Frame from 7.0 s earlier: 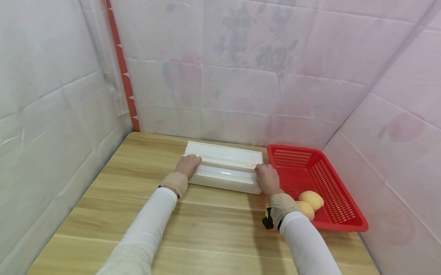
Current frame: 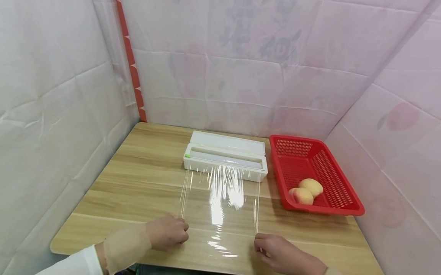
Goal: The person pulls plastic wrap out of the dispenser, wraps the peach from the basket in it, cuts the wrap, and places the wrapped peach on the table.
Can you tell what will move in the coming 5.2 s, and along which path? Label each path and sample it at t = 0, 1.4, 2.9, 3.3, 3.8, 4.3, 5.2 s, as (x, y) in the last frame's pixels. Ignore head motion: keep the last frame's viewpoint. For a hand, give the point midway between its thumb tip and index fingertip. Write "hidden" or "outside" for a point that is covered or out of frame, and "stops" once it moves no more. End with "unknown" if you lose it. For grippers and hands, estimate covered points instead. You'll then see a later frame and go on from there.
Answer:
yellow peach with pink blush: (302, 197) (302, 197) (302, 197) (302, 197) (300, 195) (300, 192) (282, 196)
left hand: (183, 247) (188, 248) (191, 238) stops
right hand: (265, 260) (256, 263) (292, 206) (308, 195) (307, 194) (314, 186) (290, 186)

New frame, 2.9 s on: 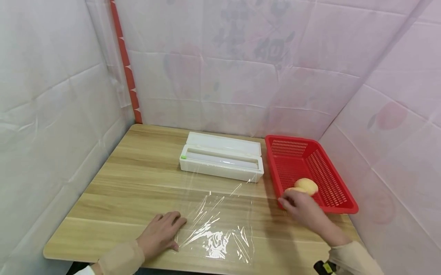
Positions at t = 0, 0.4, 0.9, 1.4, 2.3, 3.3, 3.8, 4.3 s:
yellow peach with pink blush: (295, 194) (295, 194) (296, 195) (296, 192) (278, 196) (218, 225) (215, 228) (211, 223)
right hand: (288, 206) (304, 194) (303, 193) (309, 186) (286, 186) (218, 216) (214, 219) (214, 214)

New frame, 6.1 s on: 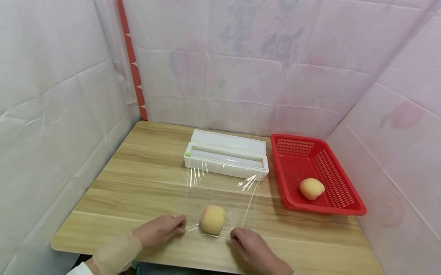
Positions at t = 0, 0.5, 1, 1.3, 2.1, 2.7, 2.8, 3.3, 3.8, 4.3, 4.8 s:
clear plastic wrap sheet: (219, 202) (219, 200) (219, 199) (219, 198) (219, 197) (219, 195) (219, 194) (221, 190) (221, 191) (219, 188) (219, 185)
yellow peach with pink blush: (213, 219) (213, 219) (214, 220) (214, 218) (215, 210) (215, 205) (215, 204) (215, 201) (216, 198) (217, 191) (218, 187)
left hand: (189, 236) (191, 228) (222, 233) (224, 222) (225, 205) (226, 197) (225, 195) (220, 196) (224, 200) (224, 191) (224, 188)
right hand: (238, 246) (238, 234) (239, 234) (239, 233) (226, 233) (223, 217) (223, 214) (225, 205) (223, 200) (226, 193) (224, 189)

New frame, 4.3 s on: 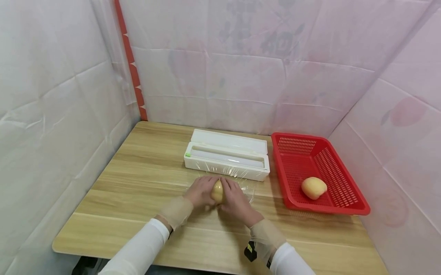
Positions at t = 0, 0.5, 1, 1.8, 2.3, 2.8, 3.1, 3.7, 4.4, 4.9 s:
clear plastic wrap sheet: (220, 188) (219, 184) (219, 180) (217, 178) (212, 183) stops
yellow peach with pink blush: (218, 191) (218, 187) (219, 183) stops
left hand: (225, 191) (225, 188) (227, 183) (225, 182) (197, 157) stops
right hand: (227, 193) (225, 190) (227, 186) (228, 176) (207, 167) (196, 163) (198, 163) (198, 162) (208, 165) (216, 167)

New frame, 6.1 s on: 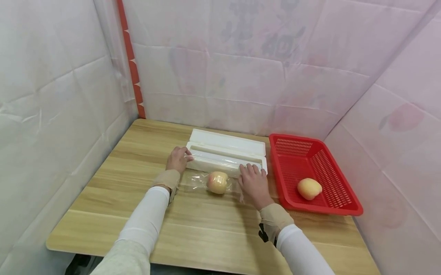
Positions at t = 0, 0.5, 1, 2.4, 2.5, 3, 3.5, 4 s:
clear plastic wrap sheet: (218, 183) (218, 183) (218, 183) (216, 176) (218, 177) (220, 182) (221, 191) (220, 192)
yellow peach with pink blush: (218, 183) (218, 183) (218, 183) (216, 179) (217, 179) (218, 183) (219, 192) (218, 193)
left hand: (197, 157) (197, 157) (197, 157) (217, 173) (221, 180) (222, 188) (224, 198) (224, 200)
right hand: (248, 172) (255, 174) (266, 175) (225, 183) (226, 182) (227, 185) (226, 194) (224, 196)

